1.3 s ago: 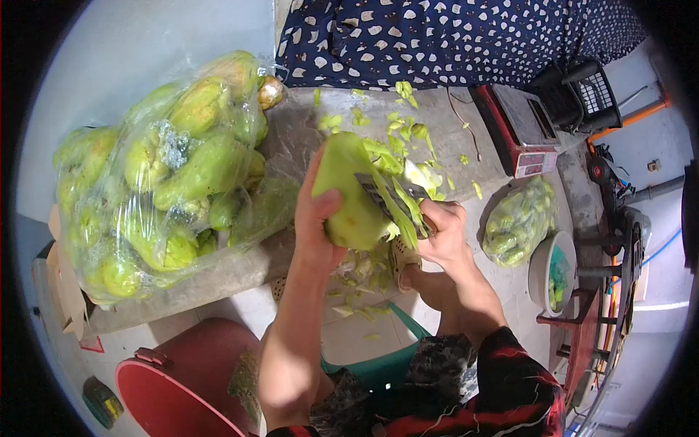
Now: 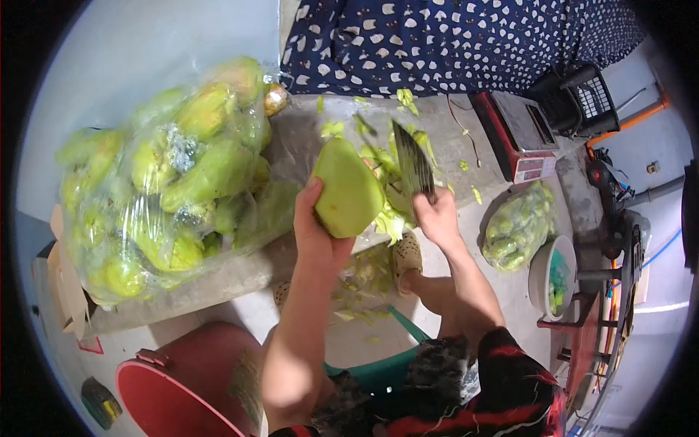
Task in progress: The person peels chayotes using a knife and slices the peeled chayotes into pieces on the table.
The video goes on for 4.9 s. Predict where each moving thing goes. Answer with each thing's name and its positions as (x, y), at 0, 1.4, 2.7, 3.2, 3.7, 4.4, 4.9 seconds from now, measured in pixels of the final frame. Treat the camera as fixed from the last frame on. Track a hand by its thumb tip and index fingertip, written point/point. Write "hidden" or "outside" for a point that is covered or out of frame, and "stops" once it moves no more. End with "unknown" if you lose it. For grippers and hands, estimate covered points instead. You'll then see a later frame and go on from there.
black striped cleaver knife: (413, 166) (388, 206) (394, 187) (397, 197) (381, 223) (385, 197) (391, 214)
left hand: (314, 178)/(346, 152) (317, 191)/(326, 146) (324, 201)/(345, 148) (294, 179)/(329, 160) (313, 185)/(343, 163) (300, 184)/(335, 159) (323, 187)/(343, 152)
right hand: (416, 197)/(419, 207) (401, 224)/(419, 228) (407, 212)/(419, 215) (405, 213)/(420, 220) (399, 236)/(416, 237) (402, 220)/(417, 223) (399, 232)/(419, 229)

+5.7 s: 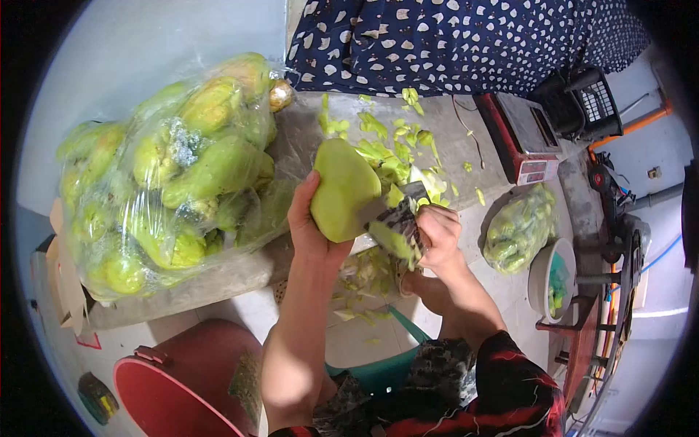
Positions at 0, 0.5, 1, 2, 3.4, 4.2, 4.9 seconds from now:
black striped cleaver knife: (395, 226) (391, 225) (401, 234) (423, 171) (430, 199) (437, 197) (434, 193)
peeled chayote: (344, 190) (356, 192) (358, 195) (368, 201) (401, 226) (403, 225) (393, 215)
left hand: (302, 175)/(339, 156) (328, 178)/(360, 163) (331, 184)/(363, 160) (353, 183)/(366, 163) (403, 246)/(417, 177) (398, 239)/(418, 181) (389, 232)/(393, 178)
right hand: (403, 231)/(424, 233) (408, 234)/(426, 234) (410, 238)/(435, 240) (422, 200)/(428, 209) (445, 222)/(449, 220) (448, 217)/(452, 214) (445, 214)/(450, 212)

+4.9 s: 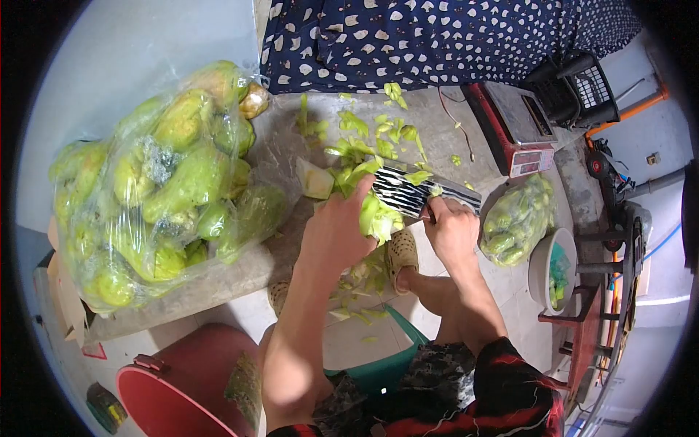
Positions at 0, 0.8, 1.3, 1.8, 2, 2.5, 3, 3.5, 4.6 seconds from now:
black striped cleaver knife: (415, 192) (403, 194) (394, 195) (400, 194) (416, 175) (400, 215) (383, 218) (381, 216) (389, 220)
peeled chayote: (369, 219) (375, 229) (355, 216) (337, 204) (334, 192) (331, 186) (334, 190) (333, 191) (336, 201)
left hand: (367, 235)/(368, 180) (368, 243)/(388, 175) (377, 240)/(405, 193) (339, 225)/(321, 156) (339, 177)/(307, 151) (298, 164)/(319, 154) (301, 171)/(320, 160) (300, 176)/(318, 162) (297, 163)/(311, 158)
right hand: (428, 213)/(433, 212) (418, 219)/(421, 215) (411, 219)/(414, 218) (417, 216)/(422, 211) (416, 203)/(429, 206) (390, 249)/(403, 240) (380, 251)/(394, 242) (378, 252)/(394, 242) (379, 250)/(394, 250)

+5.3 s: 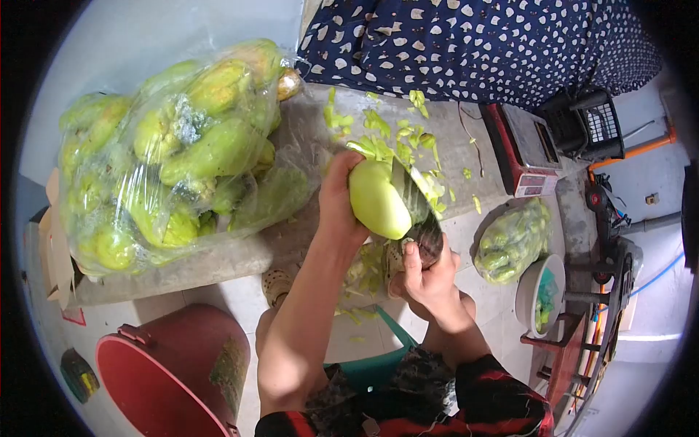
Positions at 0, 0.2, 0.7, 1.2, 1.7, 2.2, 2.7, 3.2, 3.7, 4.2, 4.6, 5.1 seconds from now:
black striped cleaver knife: (418, 216) (417, 213) (428, 212) (415, 209) (429, 204) (414, 214) (397, 225) (394, 228) (390, 228) (388, 231) (383, 223) (394, 202)
peeled chayote: (379, 199) (379, 200) (388, 199) (385, 204) (410, 204) (420, 201) (419, 203) (421, 200) (419, 201) (401, 194) (352, 161) (337, 167)
peeled chayote half: hidden hidden hidden hidden hidden hidden hidden hidden hidden (414, 195) (396, 192) (400, 168)
left hand: (351, 155)/(359, 155) (355, 152)/(363, 153) (360, 153)/(366, 154) (354, 160)/(363, 157) (417, 218)/(409, 193) (421, 207)/(412, 189) (419, 203)/(407, 187) (417, 190)/(410, 184) (415, 184)/(408, 185) (386, 168)/(399, 177) (337, 154)/(351, 150) (286, 153)/(317, 138)
right hand: (403, 243)/(420, 243) (404, 243)/(418, 246) (408, 237)/(420, 237) (400, 237)/(413, 235) (426, 229)/(425, 232) (415, 232)/(412, 238) (409, 235)/(409, 237) (410, 233)/(406, 236) (402, 235)/(399, 227) (400, 227)/(396, 231) (400, 221)/(401, 234) (412, 184)/(407, 198)

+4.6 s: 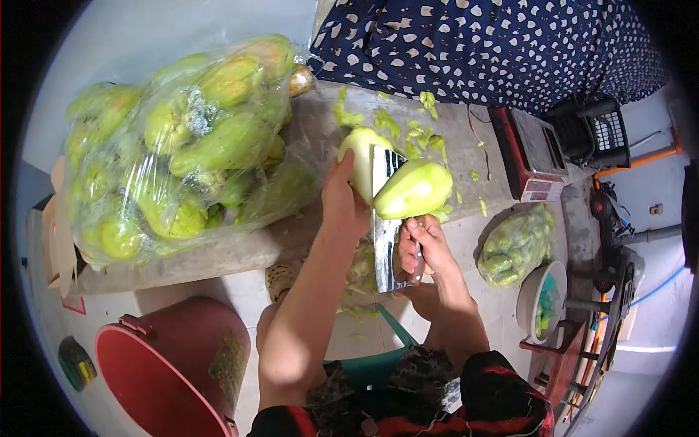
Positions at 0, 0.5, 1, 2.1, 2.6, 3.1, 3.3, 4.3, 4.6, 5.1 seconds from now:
black striped cleaver knife: (391, 222) (402, 201) (438, 183) (411, 219) (413, 219) (420, 215) (422, 215) (417, 219) (416, 215) (426, 203)
peeled chayote: (362, 160) (347, 165) (349, 166) (354, 165) (368, 165) (366, 168) (365, 167) (366, 167) (367, 165) (389, 181)
peeled chayote half: (413, 189) (415, 167) (399, 134) stops
left hand: (347, 152)/(361, 148) (297, 149)/(329, 135) (306, 151)/(338, 135) (320, 140)/(361, 129) (344, 146)/(369, 133) (339, 140)/(382, 136) (336, 139)/(381, 135) (338, 140)/(374, 138) (341, 141)/(380, 136) (369, 160)/(391, 147)
right hand: (408, 220)/(408, 234) (420, 184)/(415, 198) (444, 180)/(445, 191) (428, 225)/(421, 232) (427, 225)/(422, 233) (434, 224)/(430, 231) (437, 223)/(431, 229) (431, 224)/(427, 236) (430, 222)/(426, 236) (442, 216)/(433, 227)

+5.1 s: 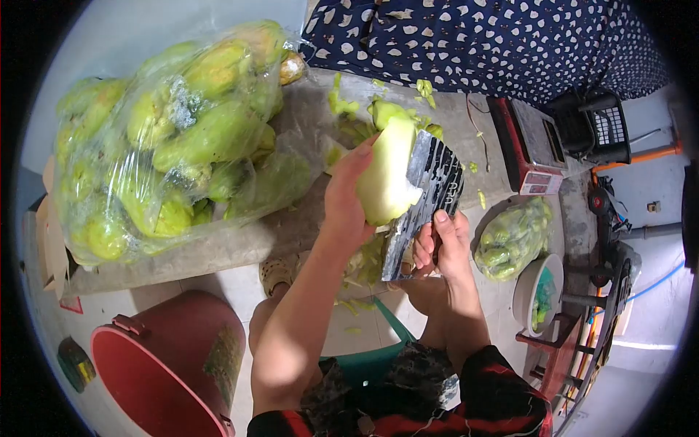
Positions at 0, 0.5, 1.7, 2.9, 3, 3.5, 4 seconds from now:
black striped cleaver knife: (425, 197) (424, 196) (370, 226) (372, 199) (374, 197) (417, 176) (420, 169)
peeled chayote: (386, 173) (395, 185) (334, 157) (357, 171) (364, 169) (352, 157) (343, 158)
left hand: (364, 150)/(388, 136) (377, 155)/(399, 142) (303, 151)/(313, 115) (337, 166)/(342, 128) (336, 162)/(353, 130) (316, 139)/(347, 122) (303, 139)/(346, 121)
right hand: (442, 210)/(432, 222) (436, 209)/(425, 226) (384, 260)/(392, 246) (387, 244)/(392, 236) (388, 242)/(393, 234) (415, 203)/(425, 212) (419, 186)/(426, 195)

